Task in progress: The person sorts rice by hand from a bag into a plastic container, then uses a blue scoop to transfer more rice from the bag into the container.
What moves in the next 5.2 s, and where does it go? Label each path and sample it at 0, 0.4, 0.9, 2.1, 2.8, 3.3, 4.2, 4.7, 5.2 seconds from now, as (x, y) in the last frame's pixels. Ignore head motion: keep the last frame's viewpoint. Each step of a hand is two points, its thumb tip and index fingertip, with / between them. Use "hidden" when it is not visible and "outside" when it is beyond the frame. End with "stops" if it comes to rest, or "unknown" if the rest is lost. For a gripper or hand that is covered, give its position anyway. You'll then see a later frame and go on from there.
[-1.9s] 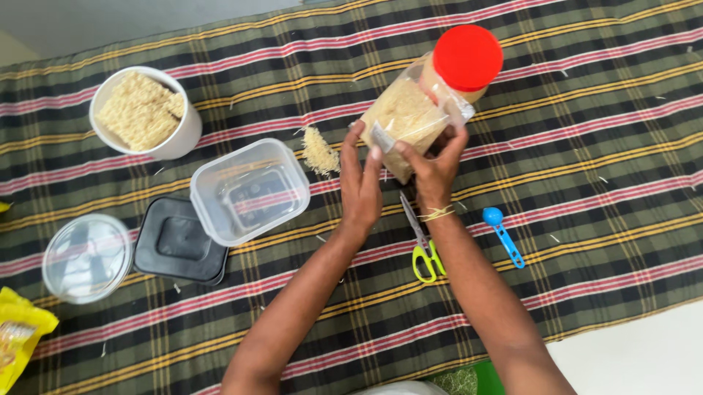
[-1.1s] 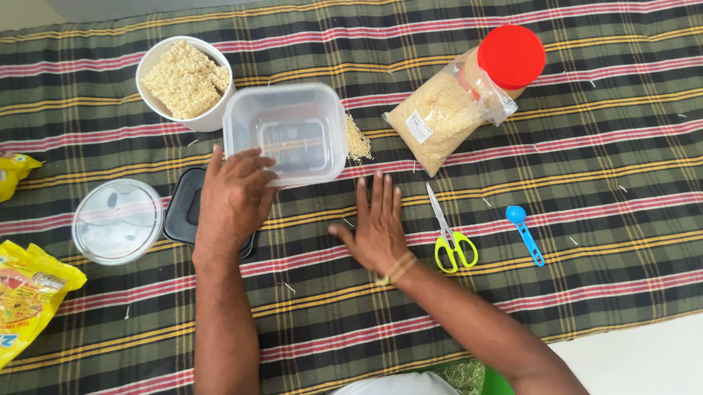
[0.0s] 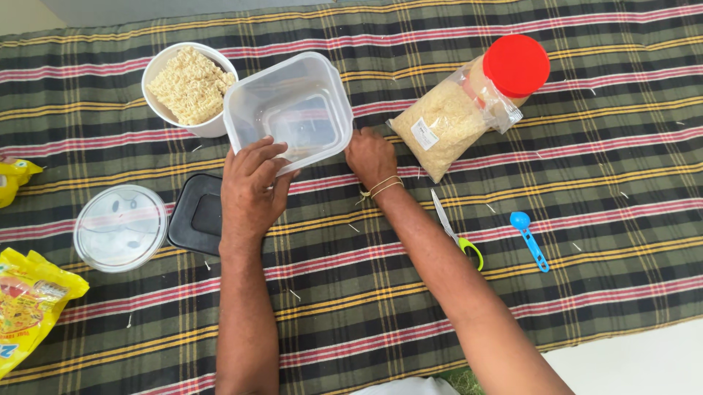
clear plastic container: (289, 114) (309, 138) (313, 147) (302, 129) (298, 131) (293, 126) (265, 113) stops
left hand: (293, 172)/(286, 165) (306, 187)/(303, 177) (316, 191)/(316, 181) (299, 178)/(294, 169) (297, 180)/(292, 170) (296, 176)/(288, 167) (275, 168)/(264, 161) stops
right hand: (348, 137)/(355, 141) (386, 124)/(392, 149) (312, 116)/(328, 131) (359, 212)/(409, 165) (330, 150)/(350, 115) (351, 160)/(347, 154) (323, 154)/(330, 121) (322, 169)/(358, 126) (294, 172)/(291, 153)

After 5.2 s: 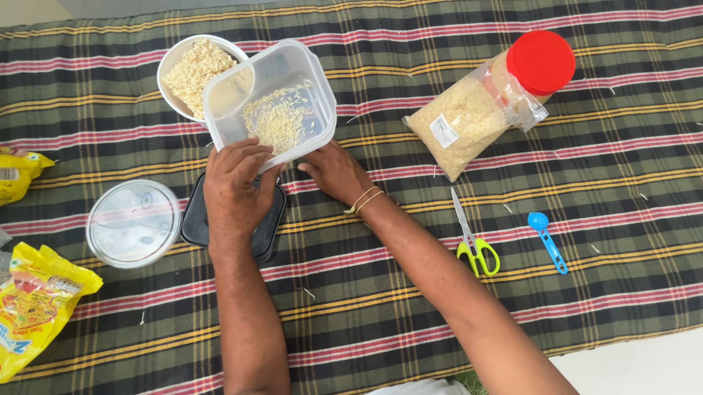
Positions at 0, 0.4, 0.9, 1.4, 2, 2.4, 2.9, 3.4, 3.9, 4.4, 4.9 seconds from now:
clear plastic container: (270, 104) (282, 111) (295, 118) (313, 127) (319, 126) (306, 115) (303, 116) (314, 128) (339, 146) (344, 141) (345, 143)
left hand: (281, 164)/(271, 156) (289, 168)/(280, 159) (299, 173)/(290, 164) (309, 178)/(304, 168) (318, 176)/(312, 167) (313, 167)/(303, 160) (310, 170)/(301, 160) (316, 178)/(309, 167) (334, 193)/(330, 179) (337, 186)/(332, 177) (337, 189)/(331, 184)
right hand: (300, 167)/(297, 148) (336, 162)/(341, 152) (341, 153)/(355, 158) (401, 114)/(411, 145) (379, 103)/(382, 102) (335, 198)/(369, 155) (363, 195)/(351, 185) (389, 188)/(388, 182) (375, 140)/(378, 126) (375, 198)/(382, 188) (390, 195)/(393, 194)

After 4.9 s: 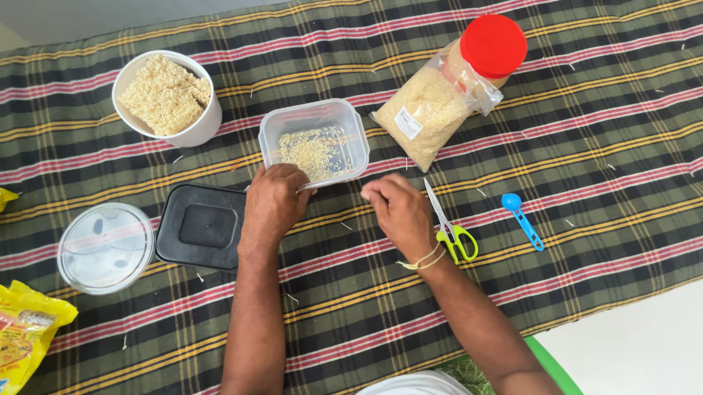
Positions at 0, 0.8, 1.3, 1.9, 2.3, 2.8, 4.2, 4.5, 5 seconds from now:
clear plastic container: (314, 144) (328, 151) (329, 149) (341, 151) (346, 148) (338, 152) stops
left hand: (311, 190)/(305, 185) (329, 199)/(322, 189) (330, 201)/(322, 189) (347, 203)/(341, 196) (358, 198)/(351, 190) (377, 192)/(356, 156) (369, 192)/(339, 161) (372, 190)/(340, 159) (374, 193)/(318, 150)
right hand: (364, 191)/(366, 189) (406, 169)/(416, 172) (419, 160)/(427, 166) (412, 146)/(447, 99) (404, 150)/(446, 114) (407, 150)/(452, 108) (410, 150)/(453, 111) (407, 153)/(450, 118) (401, 162)/(451, 122)

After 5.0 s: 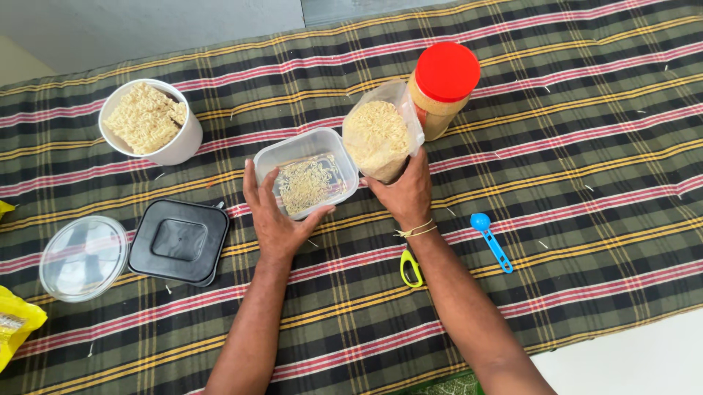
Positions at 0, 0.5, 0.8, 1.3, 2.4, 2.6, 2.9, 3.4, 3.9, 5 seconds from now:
blue plastic scoop: (490, 239) (490, 239) (490, 239) (490, 239) (489, 182) (397, 131) (380, 123) (379, 130) stops
left hand: (332, 209)/(273, 167) (328, 206)/(275, 173) (329, 206)/(283, 182) (328, 206)/(284, 182) (328, 206)/(284, 186) (329, 205)/(284, 185) (327, 204)/(284, 185) (329, 197)/(278, 165) (357, 138)/(334, 126) (351, 143)/(343, 128)
right hand: (364, 179)/(410, 140) (363, 180)/(407, 143) (361, 187)/(412, 124) (434, 181)/(463, 136) (503, 200)/(500, 195) (433, 147)/(429, 132) (399, 129)/(404, 120) (391, 137)/(397, 128) (388, 142)/(392, 133) (390, 134)/(392, 129)

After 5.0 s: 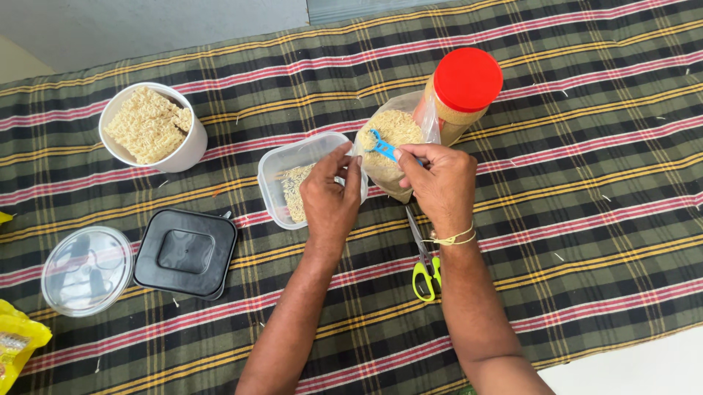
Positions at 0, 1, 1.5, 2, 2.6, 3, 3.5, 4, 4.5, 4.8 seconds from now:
clear plastic bag of rice: (393, 143) (391, 149) (389, 155) (392, 135) (386, 158) (389, 157) (387, 154) (387, 154) (379, 158) (394, 133)
blue plastic scoop: (387, 150) (393, 149) (405, 153) (321, 164) (363, 148) (403, 150) (386, 155) (404, 142) (335, 140) (288, 159)
left hand: (357, 160)/(348, 143) (351, 163)/(346, 163) (347, 174)/(339, 175) (352, 190)/(350, 192) (342, 180)/(341, 182) (345, 174)/(343, 181) (351, 175)/(349, 179) (349, 175)/(348, 179) (352, 174)/(351, 175) (355, 176)/(352, 177)
right hand: (399, 151)/(401, 146) (407, 152)/(410, 146) (432, 157)/(432, 151) (349, 166)/(350, 156) (393, 152)/(397, 144) (421, 155)/(426, 149) (399, 157)/(403, 150) (433, 144)/(436, 140) (373, 142)/(377, 135) (337, 173)/(324, 164)

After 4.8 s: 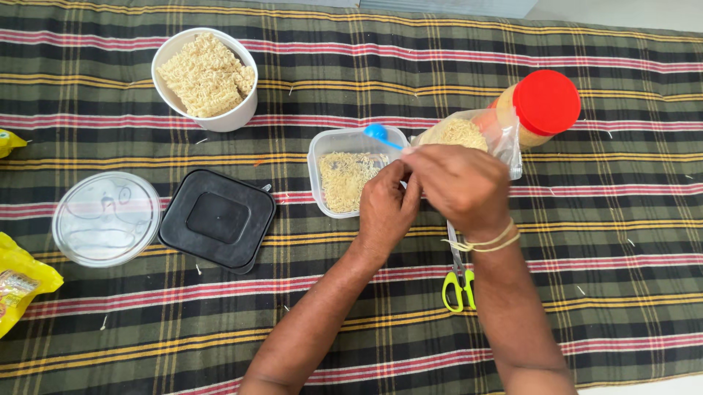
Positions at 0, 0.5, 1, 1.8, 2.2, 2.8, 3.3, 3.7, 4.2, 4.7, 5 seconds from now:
clear plastic bag of rice: (464, 137) (452, 158) (456, 154) (461, 155) (451, 155) (456, 154) (457, 152) (457, 153) (458, 153) (445, 157) (467, 133)
blue plastic scoop: (389, 142) (488, 154) (452, 156) (504, 141) (436, 133) (491, 143) (468, 151) (475, 150) (494, 141) (426, 132) (398, 129)
right hand: (421, 166)/(413, 154) (503, 163)/(512, 155) (468, 159)/(471, 153) (534, 148)/(535, 147) (463, 142)/(470, 134) (509, 153)/(519, 150) (480, 156)/(484, 148) (492, 150)/(495, 147) (524, 146)/(526, 144) (452, 139)/(457, 131) (433, 150)/(431, 142)

